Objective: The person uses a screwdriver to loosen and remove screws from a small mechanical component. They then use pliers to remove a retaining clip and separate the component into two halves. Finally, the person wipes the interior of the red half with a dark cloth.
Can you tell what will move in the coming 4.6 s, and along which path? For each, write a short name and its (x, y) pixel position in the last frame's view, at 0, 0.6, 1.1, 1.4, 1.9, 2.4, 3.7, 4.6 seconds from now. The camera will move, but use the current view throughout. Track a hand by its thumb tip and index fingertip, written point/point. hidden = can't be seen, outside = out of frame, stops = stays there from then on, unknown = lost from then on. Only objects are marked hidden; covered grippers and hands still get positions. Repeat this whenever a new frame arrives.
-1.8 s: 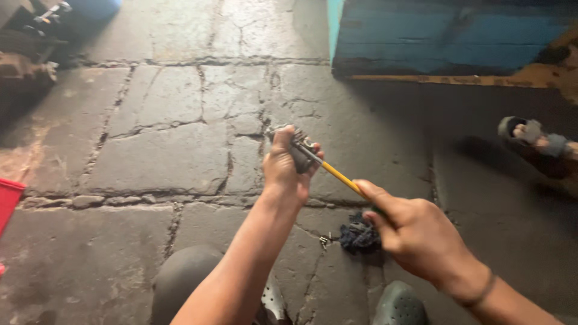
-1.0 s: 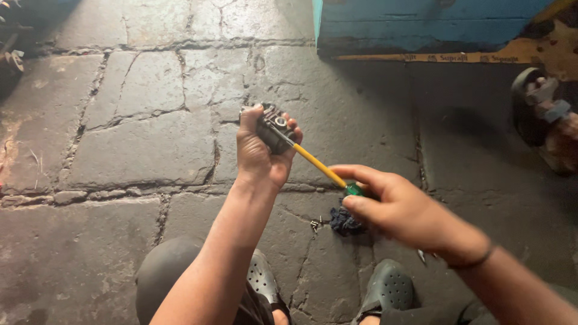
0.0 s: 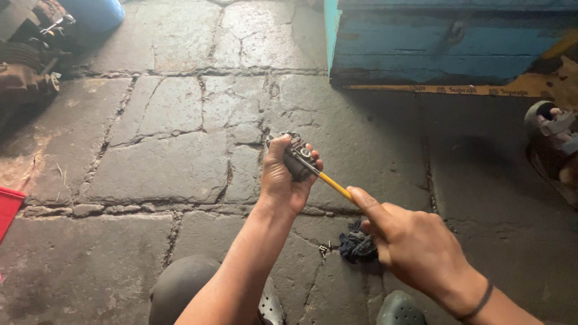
small metal pump component: (296, 156) (295, 156) (301, 159) (311, 164) (318, 170) (316, 170) (320, 174) (320, 165)
green and yellow screwdriver: (346, 194) (359, 203) (359, 221) (368, 231) (376, 240) (371, 240) (371, 254) (358, 169)
left hand: (287, 136)/(296, 141) (288, 136)/(294, 141) (294, 139)/(302, 145) (305, 144)/(314, 151) (313, 150)/(321, 156) (312, 150)/(318, 157) (317, 155)/(322, 162) (326, 148)/(318, 156)
right hand: (365, 219)/(360, 194) (357, 223)/(368, 208) (355, 221)/(356, 231) (361, 206)/(346, 227) (353, 215)/(345, 219) (350, 219)/(345, 211) (347, 216)/(341, 228) (339, 171)/(349, 169)

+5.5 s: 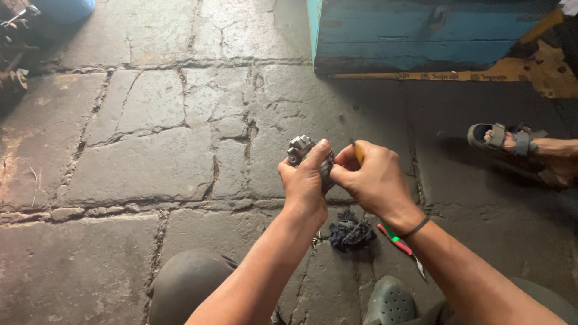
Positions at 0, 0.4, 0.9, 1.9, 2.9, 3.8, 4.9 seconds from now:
small metal pump component: (312, 161) (310, 163) (280, 166) (300, 147) (302, 156) (303, 153) (276, 147)
green and yellow screwdriver: (360, 158) (360, 163) (352, 247) (370, 177) (348, 218) (347, 221) (368, 207)
left hand: (323, 144)/(301, 152) (311, 139)/(302, 148) (275, 144)/(277, 151) (282, 134)/(297, 132) (289, 136)/(300, 142) (289, 134)/(299, 139) (260, 125)/(274, 132)
right hand: (333, 166)/(340, 163) (331, 171)/(338, 167) (333, 226)/(335, 227) (378, 150)/(366, 144) (334, 200)/(316, 198) (328, 198)/(312, 189) (379, 213)/(356, 216)

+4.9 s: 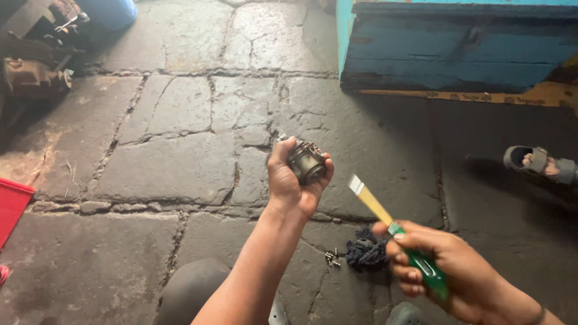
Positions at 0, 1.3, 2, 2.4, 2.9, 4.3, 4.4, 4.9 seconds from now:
small metal pump component: (304, 161) (307, 156) (307, 156) (306, 156) (310, 154) (321, 156) (323, 155) (314, 152)
green and yellow screwdriver: (394, 229) (361, 225) (364, 222) (363, 220) (371, 229) (359, 226) (366, 224) (366, 229)
left hand: (292, 138)/(304, 146) (295, 135)/(300, 138) (292, 135)/(303, 138) (292, 135)/(301, 139) (298, 135)/(304, 137) (306, 136)/(321, 138) (307, 138)/(316, 140) (297, 132)/(315, 132)
right hand: (405, 237)/(380, 236) (369, 247)/(357, 212) (369, 245)/(360, 209) (364, 243)/(361, 205) (397, 229)/(356, 229) (359, 231)/(352, 253) (359, 229)/(363, 238) (385, 223)/(342, 220)

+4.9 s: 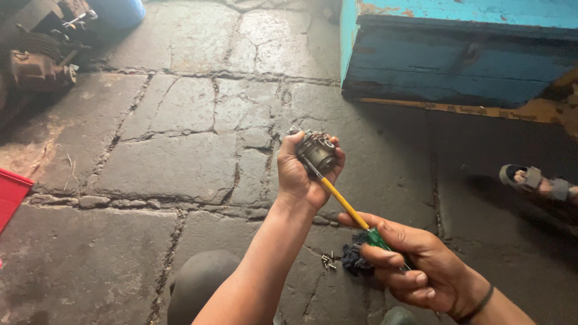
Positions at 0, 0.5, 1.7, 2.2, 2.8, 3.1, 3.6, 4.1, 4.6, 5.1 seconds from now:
small metal pump component: (315, 153) (305, 148) (305, 144) (303, 154) (309, 149) (313, 157) (316, 151) (311, 149) (308, 155) (310, 157)
green and yellow screwdriver: (365, 227) (350, 198) (356, 224) (357, 221) (359, 222) (367, 219) (362, 220) (366, 224) (361, 229) (348, 204)
left hand: (299, 132)/(317, 133) (293, 129)/(297, 135) (288, 127)/(307, 128) (288, 134)/(299, 138) (293, 129)/(307, 133) (296, 135)/(304, 141) (299, 132)/(308, 138) (294, 130)/(312, 132) (294, 135)/(305, 139) (297, 137)/(308, 141)
right hand: (383, 221)/(341, 218) (367, 223)/(368, 189) (369, 216)/(331, 215) (360, 223)/(346, 204) (358, 228)/(342, 208) (366, 228)/(355, 203) (370, 227)/(369, 190) (382, 219)/(342, 205) (367, 233)/(345, 218) (373, 236)/(370, 201)

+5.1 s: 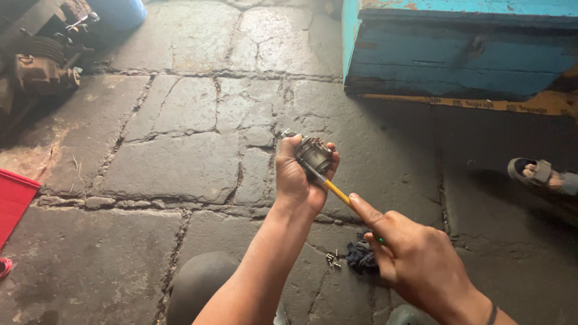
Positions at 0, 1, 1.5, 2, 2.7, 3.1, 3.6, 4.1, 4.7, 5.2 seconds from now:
small metal pump component: (312, 155) (321, 160) (329, 167) (335, 172) (341, 177) (337, 178) (339, 177) (339, 174) (335, 161) (330, 159)
green and yellow screwdriver: (350, 203) (379, 239) (377, 247) (379, 256) (369, 272) (378, 269) (379, 269) (374, 267) (375, 175) (384, 164)
left hand: (298, 134)/(310, 139) (307, 139)/(315, 144) (317, 144)/(325, 150) (325, 149)/(331, 154) (332, 154)/(335, 159) (329, 155)/(333, 160) (331, 155)/(334, 159) (330, 153)/(333, 158) (328, 147)/(336, 158) (333, 146)/(320, 154)
right hand: (376, 235)/(373, 200) (381, 219)/(354, 227) (356, 241)/(361, 237) (354, 230)/(361, 237) (354, 232)/(358, 234) (351, 239)/(347, 244) (354, 234)/(353, 236) (347, 239)/(360, 244) (340, 174)/(350, 171) (347, 169)/(351, 171)

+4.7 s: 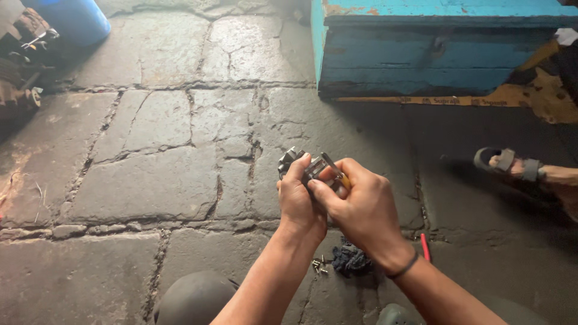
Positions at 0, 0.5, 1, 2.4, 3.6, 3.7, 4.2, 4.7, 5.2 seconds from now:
small metal pump component: (312, 169) (306, 167) (289, 178) (336, 213) (377, 204) (377, 205) (377, 203) (375, 197) (374, 198)
green and yellow screwdriver: (347, 183) (355, 172) (375, 217) (361, 286) stops
left hand: (303, 156)/(312, 166) (309, 155)/(297, 163) (277, 160)/(284, 162) (332, 189)/(354, 199) (381, 219)/(379, 195) (381, 219)/(379, 194) (382, 217)/(381, 194) (378, 213)/(378, 190) (374, 214)/(377, 191)
right hand: (316, 183)/(326, 179) (323, 177)/(327, 179) (342, 200)/(343, 204) (375, 185)/(362, 178) (378, 234)/(373, 187) (378, 233)/(373, 188) (378, 235)/(378, 186) (393, 217)/(375, 180) (388, 217)/(372, 182)

